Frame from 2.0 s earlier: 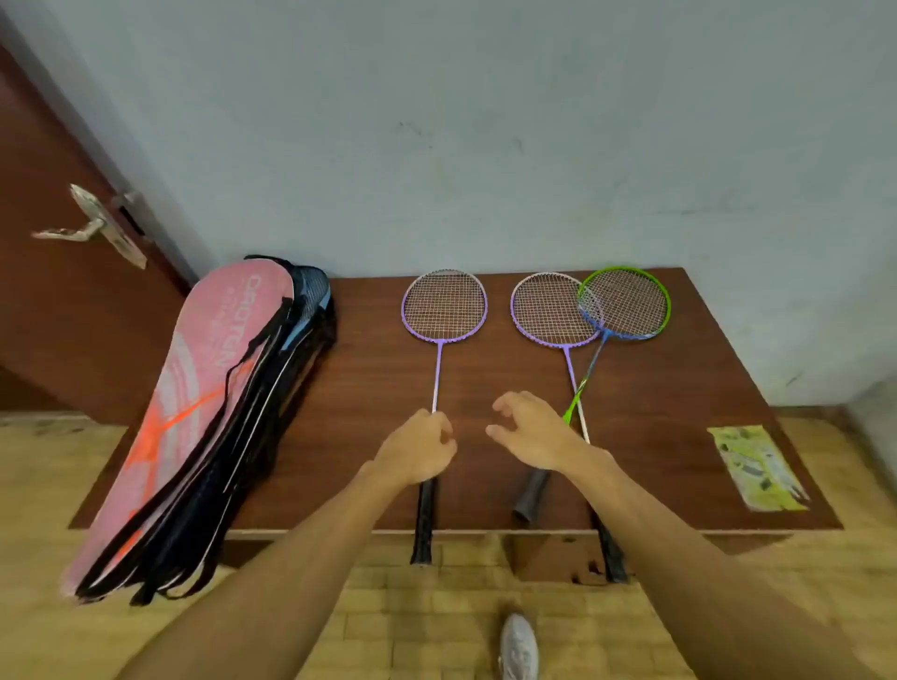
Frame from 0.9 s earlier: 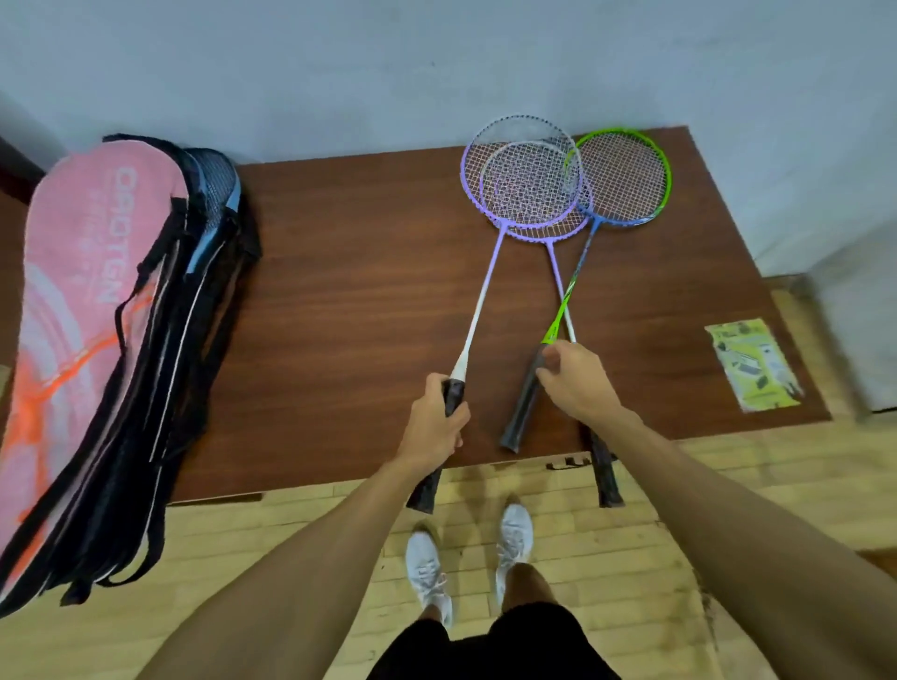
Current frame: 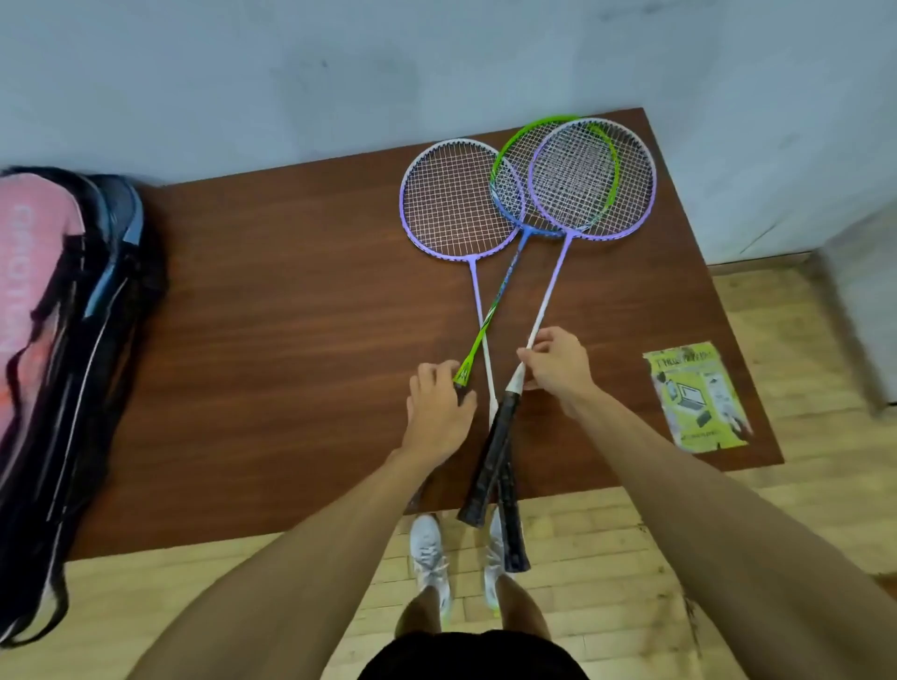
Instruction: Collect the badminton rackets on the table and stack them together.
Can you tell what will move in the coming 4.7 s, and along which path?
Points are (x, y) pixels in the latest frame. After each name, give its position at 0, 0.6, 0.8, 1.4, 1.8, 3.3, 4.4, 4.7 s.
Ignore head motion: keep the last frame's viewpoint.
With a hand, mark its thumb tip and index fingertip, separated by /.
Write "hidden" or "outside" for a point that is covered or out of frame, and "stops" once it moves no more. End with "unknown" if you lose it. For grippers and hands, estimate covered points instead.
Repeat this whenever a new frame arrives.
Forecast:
purple and white badminton racket: (552, 285) (562, 291) (564, 295) (501, 264) (474, 297) stops
green and blue badminton racket: (509, 272) (542, 290) (550, 293) (493, 268) (472, 302) stops
left hand: (473, 388)/(461, 367) (544, 439)/(525, 431) (557, 429)/(544, 430) (516, 423)/(512, 403) (502, 435)/(501, 422) (559, 388)/(566, 381) outside outside
right hand: (520, 352)/(529, 342) (548, 368)/(555, 358) (547, 365)/(555, 360) (495, 350)/(498, 348) (477, 371)/(483, 368) (600, 397)/(596, 392) outside outside

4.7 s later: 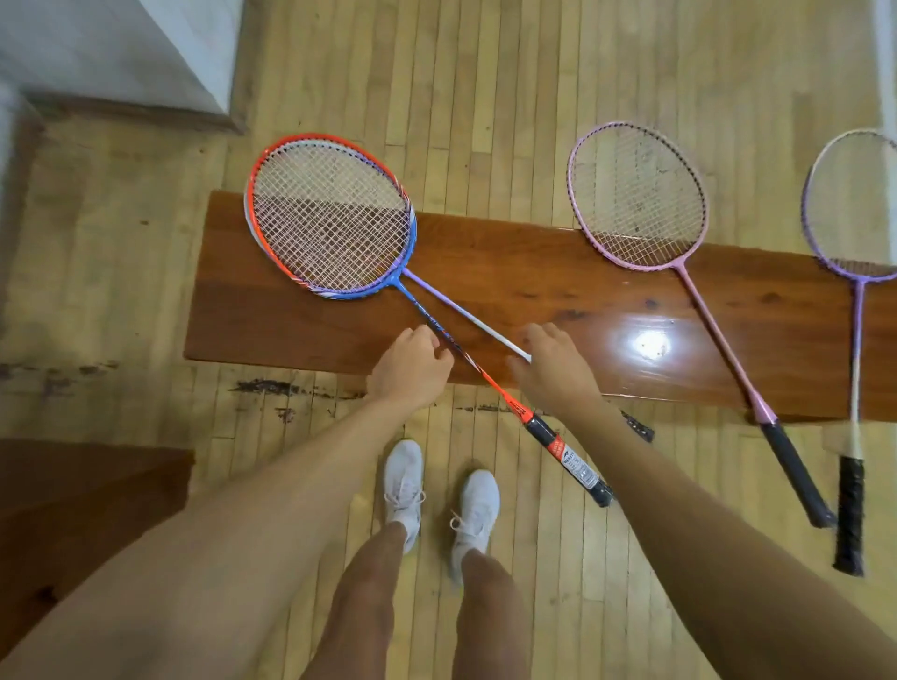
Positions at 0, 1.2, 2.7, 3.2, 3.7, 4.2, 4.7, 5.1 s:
orange and blue badminton racket: (428, 315) (225, 280) outside outside outside outside outside outside
purple and white badminton racket: (442, 299) (266, 214) outside outside outside outside stops
left hand: (447, 346)/(438, 347) (183, 475)/(191, 447) unknown
right hand: (513, 353)/(518, 334) (435, 456)/(423, 440) unknown

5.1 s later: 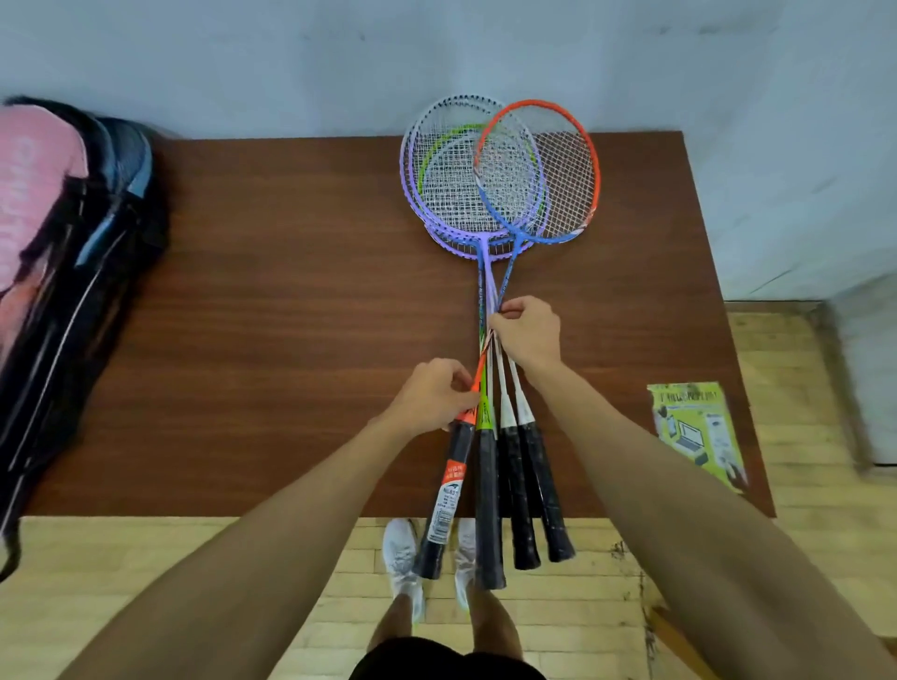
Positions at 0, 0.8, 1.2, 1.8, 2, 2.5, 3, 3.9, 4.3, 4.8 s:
orange and blue badminton racket: (503, 286) (457, 285) (454, 289) (453, 299) stops
left hand: (478, 393)/(471, 389) (456, 397)/(452, 395) (450, 384)/(451, 375) outside outside unknown
right hand: (493, 316)/(500, 312) (456, 323)/(458, 318) (503, 355)/(501, 350) outside outside unknown

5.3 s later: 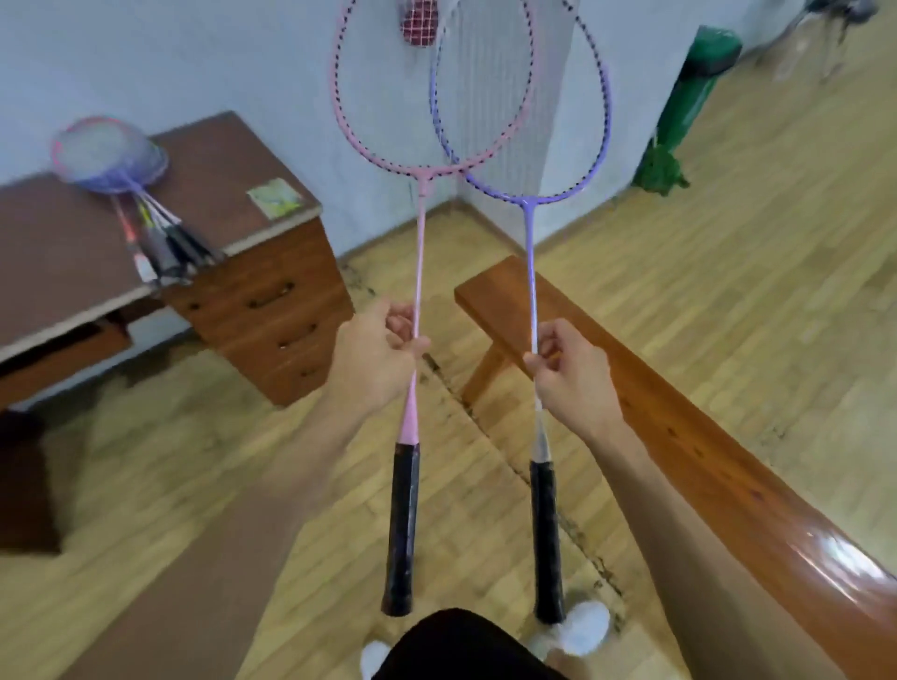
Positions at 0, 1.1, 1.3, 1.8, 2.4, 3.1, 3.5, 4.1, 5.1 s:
pink badminton racket: (421, 245) outside outside (65, 204) (106, 207) stops
purple and white badminton racket: (533, 269) (105, 148) (105, 158) (151, 162) (125, 177) (113, 200) stops
left hand: (427, 338)/(419, 318) outside (12, 217)/outside (65, 218)/(58, 215) (107, 214)/(103, 211) (92, 211)/(95, 209) (74, 204)/(80, 203) (132, 108)/(131, 103) (761, 397)/(766, 392)
right hand: (529, 354)/(530, 348) (103, 179)/(104, 173) (100, 181)/(101, 175) (134, 177)/(139, 173) (118, 183)/(123, 182) (110, 200)/(120, 203) (114, 192)/(124, 196) (162, 120)/(176, 123) (787, 476)/(799, 476)

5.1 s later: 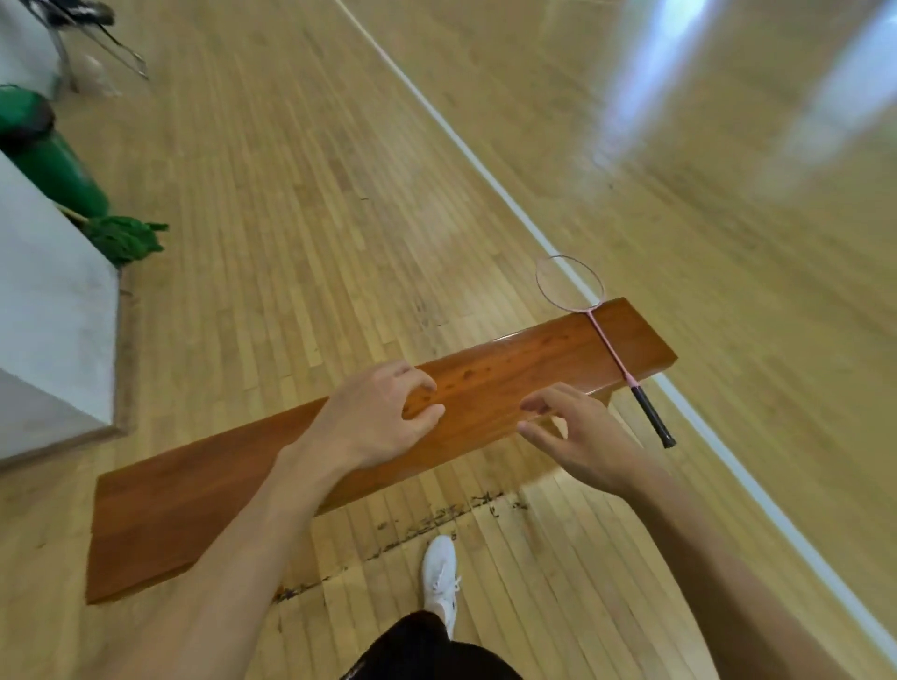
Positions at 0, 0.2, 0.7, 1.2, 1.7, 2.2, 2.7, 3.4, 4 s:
pink badminton racket: (601, 334) (601, 334) (601, 334) (601, 334) (600, 331) (613, 247) (498, 253) outside hidden
left hand: (447, 403)/(439, 384) (531, 298)/(524, 291) (664, 252)/(651, 255) (613, 335)/(610, 337) (603, 347)/(603, 346) (657, 316)/(647, 317) (556, 372)/(543, 371) outside unknown
right hand: (515, 424)/(513, 406) (590, 326)/(586, 319) (695, 264)/(689, 266) (640, 339)/(640, 340) (617, 357)/(618, 357) (622, 285)/(626, 280) (517, 304)/(520, 308) outside unknown

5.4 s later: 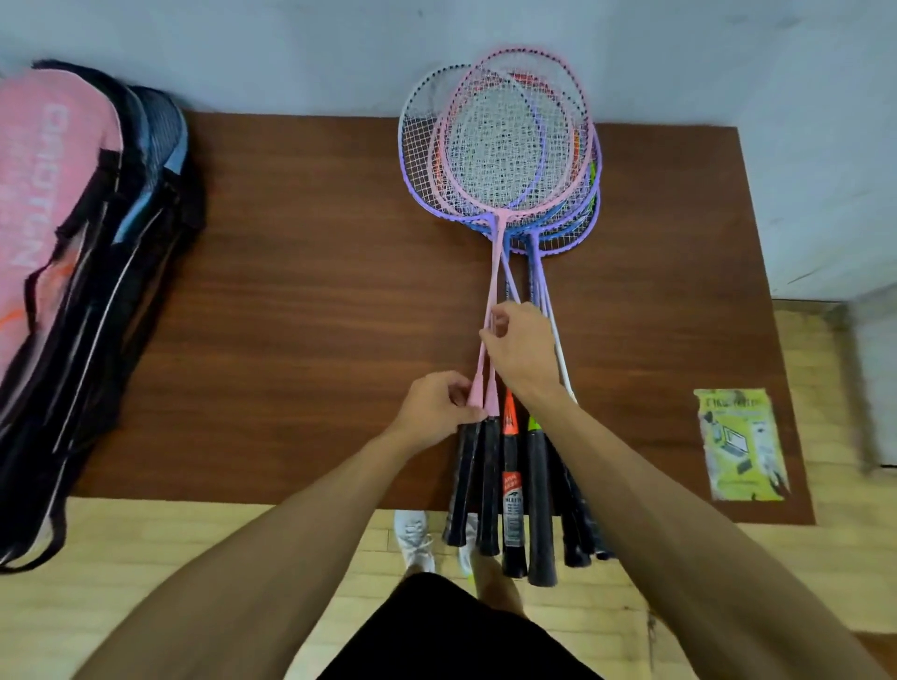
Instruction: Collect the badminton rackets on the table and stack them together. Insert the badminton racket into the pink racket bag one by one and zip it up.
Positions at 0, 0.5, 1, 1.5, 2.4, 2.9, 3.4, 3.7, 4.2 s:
pink racket bag: (42, 266) (42, 266) (42, 266) (42, 266) (42, 266) (15, 316) outside (63, 372) (345, 355)
left hand: (485, 416)/(477, 392) (466, 384)/(466, 375) (360, 381)/(366, 377) (1, 440)/(22, 425) (31, 358)/(32, 350) (34, 349)/(36, 344) outside outside (338, 353)/(333, 351)
right hand: (486, 330)/(491, 325) (510, 348)/(507, 334) (440, 360)/(436, 347) (143, 404)/(146, 391) (47, 316)/(57, 313) (64, 332)/(75, 324) (27, 344)/(38, 338) (161, 355)/(174, 347) (452, 372)/(457, 365)

